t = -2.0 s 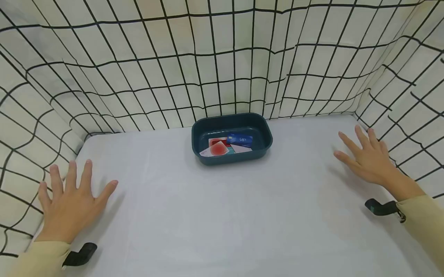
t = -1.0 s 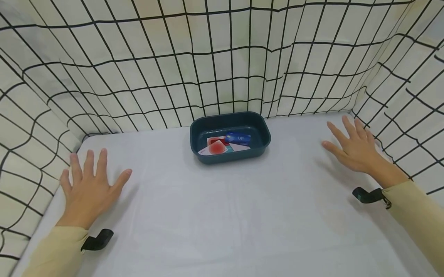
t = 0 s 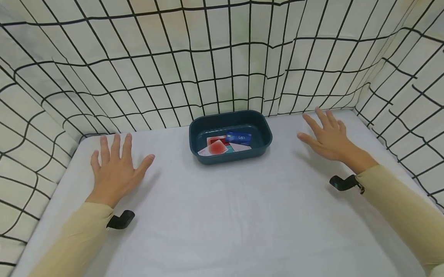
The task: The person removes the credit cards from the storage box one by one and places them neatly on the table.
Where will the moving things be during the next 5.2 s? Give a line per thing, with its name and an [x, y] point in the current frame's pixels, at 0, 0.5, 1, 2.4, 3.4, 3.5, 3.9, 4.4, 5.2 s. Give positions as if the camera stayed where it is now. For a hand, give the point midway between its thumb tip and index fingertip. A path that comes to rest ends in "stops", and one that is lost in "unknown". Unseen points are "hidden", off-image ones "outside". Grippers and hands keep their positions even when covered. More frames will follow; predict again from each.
right hand: [292, 125] [275, 125] [264, 121] [254, 123] [256, 124] [255, 125] [255, 125] [256, 125] [257, 132]

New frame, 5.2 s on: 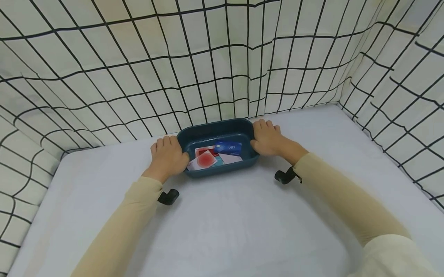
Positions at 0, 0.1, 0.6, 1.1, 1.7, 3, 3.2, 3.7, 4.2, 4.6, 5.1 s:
dark teal storage box: [218, 148] [218, 148] [217, 152] [216, 156] [216, 164] [217, 178] [218, 178] [217, 182] [216, 187] [213, 191] [205, 196]
blue VIP card: [228, 148] [228, 148] [228, 152] [228, 156] [228, 164] [229, 177] [230, 177] [229, 182] [228, 185] [226, 188] [219, 193]
left hand: [171, 148] [171, 149] [170, 153] [168, 159] [167, 166] [165, 182] [165, 183] [165, 186] [163, 192] [158, 197] [151, 202]
right hand: [245, 134] [245, 135] [245, 139] [245, 144] [245, 152] [249, 166] [250, 168] [251, 171] [251, 174] [249, 178] [242, 182]

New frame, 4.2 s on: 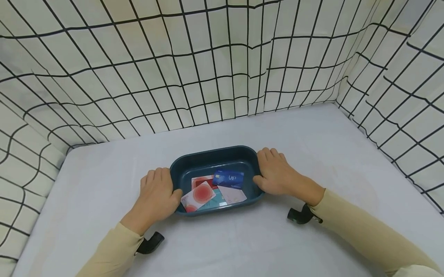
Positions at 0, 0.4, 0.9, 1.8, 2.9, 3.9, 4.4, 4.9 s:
dark teal storage box: [216, 180] [214, 184] [206, 189] stops
blue VIP card: [228, 178] [226, 182] [220, 186] [216, 187] stops
left hand: [166, 185] [162, 189] [154, 194] [151, 195] stops
right hand: [250, 169] [248, 172] [241, 176] [239, 178] [237, 175] [222, 160] [207, 171] [200, 181]

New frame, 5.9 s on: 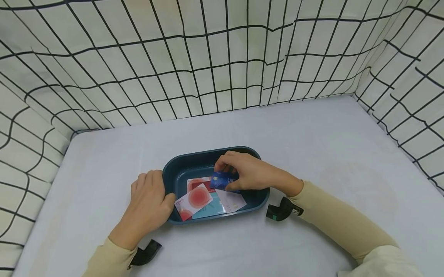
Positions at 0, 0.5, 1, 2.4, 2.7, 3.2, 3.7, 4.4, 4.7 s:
blue VIP card: [226, 182] [226, 181] [227, 182] [232, 194] [232, 195] [225, 196] [224, 192] stops

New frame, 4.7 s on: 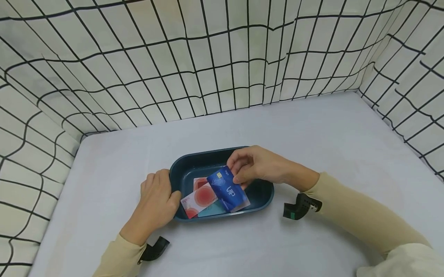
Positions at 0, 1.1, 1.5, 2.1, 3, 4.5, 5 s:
blue VIP card: [228, 189] [231, 179] [231, 179] [247, 162] [270, 149] [280, 143] [276, 147]
right hand: [223, 175] [227, 165] [228, 165] [245, 148] [268, 139] [277, 135] [274, 139]

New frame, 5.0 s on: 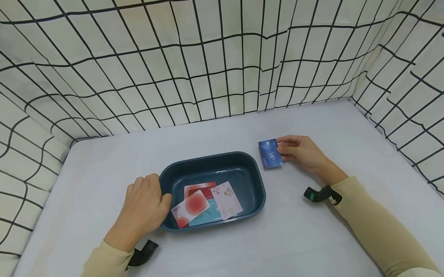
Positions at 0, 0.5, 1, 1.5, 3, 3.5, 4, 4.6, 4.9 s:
blue VIP card: [271, 153] [270, 156] [270, 157] [271, 157] [264, 161] stops
right hand: [269, 145] [267, 148] [266, 146] [266, 145] [265, 146] [257, 146] [241, 152] [222, 167] [217, 172]

